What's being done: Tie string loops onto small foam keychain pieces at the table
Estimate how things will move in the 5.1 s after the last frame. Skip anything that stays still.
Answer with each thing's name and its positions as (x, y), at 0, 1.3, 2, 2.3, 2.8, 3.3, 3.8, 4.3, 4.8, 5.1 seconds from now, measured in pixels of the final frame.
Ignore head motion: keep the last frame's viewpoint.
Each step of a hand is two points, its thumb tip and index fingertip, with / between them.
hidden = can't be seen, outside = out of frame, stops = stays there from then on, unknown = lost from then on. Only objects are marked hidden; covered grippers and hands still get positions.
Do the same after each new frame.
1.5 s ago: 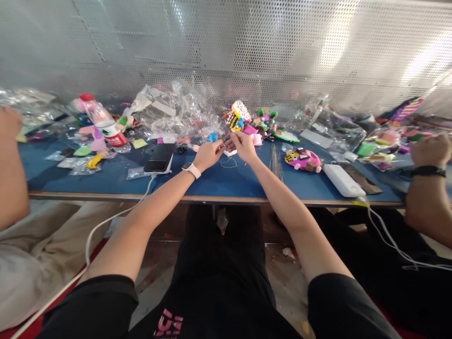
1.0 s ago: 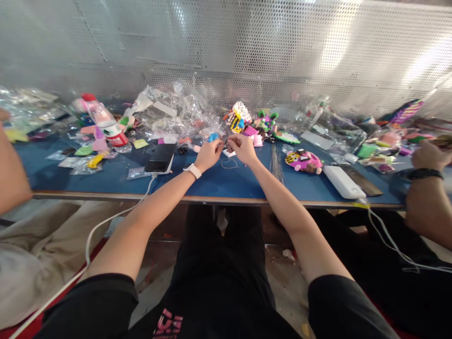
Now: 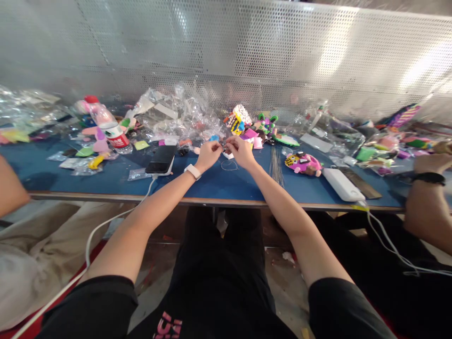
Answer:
left hand: (223, 147)/(221, 153) (224, 147)/(224, 150) (228, 144)/(226, 149) (224, 144)/(225, 148) (226, 141)/(222, 149) (227, 142)/(223, 150) (229, 145)/(226, 151) (230, 145)/(225, 151) (229, 142)/(226, 146) (229, 142)/(226, 144)

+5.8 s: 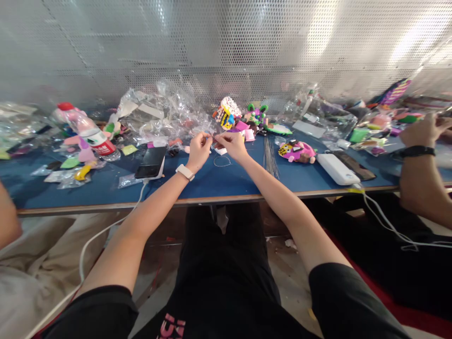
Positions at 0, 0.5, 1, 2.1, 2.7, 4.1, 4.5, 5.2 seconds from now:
left hand: (215, 133)/(212, 140) (215, 134)/(213, 139) (216, 135)/(214, 139) (220, 141)/(215, 144) (216, 136)/(211, 144) (216, 145)/(214, 148) (215, 145)/(216, 147) (219, 140)/(217, 145)

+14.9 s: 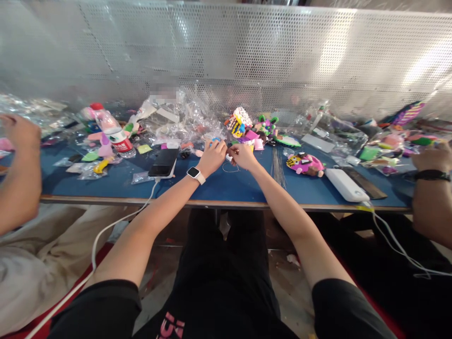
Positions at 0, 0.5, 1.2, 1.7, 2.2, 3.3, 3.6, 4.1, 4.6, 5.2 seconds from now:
small brown foam keychain piece: (230, 151) (232, 153) (228, 147) (228, 147) (229, 146) (226, 143) (227, 144) (227, 140) (225, 122) (229, 137)
left hand: (225, 152)/(229, 151) (225, 151)/(228, 152) (228, 145)/(226, 149) (226, 147)/(226, 151) (227, 148)/(227, 152) (225, 142)/(225, 145) (225, 143)/(226, 146) (225, 141)/(227, 142) (225, 125)/(224, 128) (228, 136)/(226, 138)
right hand: (226, 151)/(228, 155) (223, 153)/(228, 156) (226, 141)/(228, 147) (229, 143)/(229, 150) (228, 144)/(228, 145) (228, 145)/(222, 140) (228, 144)/(222, 142) (229, 140)/(225, 142) (226, 126)/(227, 127) (222, 142)/(224, 132)

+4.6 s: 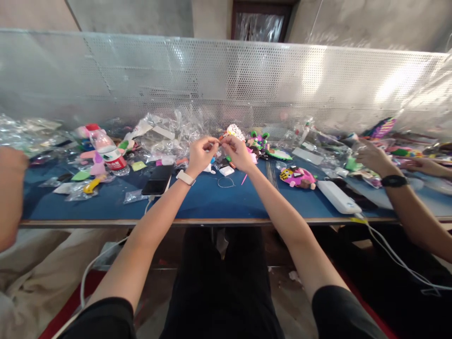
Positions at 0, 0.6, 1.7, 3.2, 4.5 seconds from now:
small brown foam keychain piece: (220, 140) (224, 154) (224, 156) (231, 158) (232, 161)
left hand: (220, 143)/(219, 145) (223, 153)/(221, 155) (224, 151)/(220, 155) (229, 156)/(224, 158) (228, 156)/(223, 158)
right hand: (221, 144)/(222, 145) (217, 159)/(220, 149) (219, 159)/(221, 158) (228, 148)/(227, 158) (236, 140)/(233, 146)

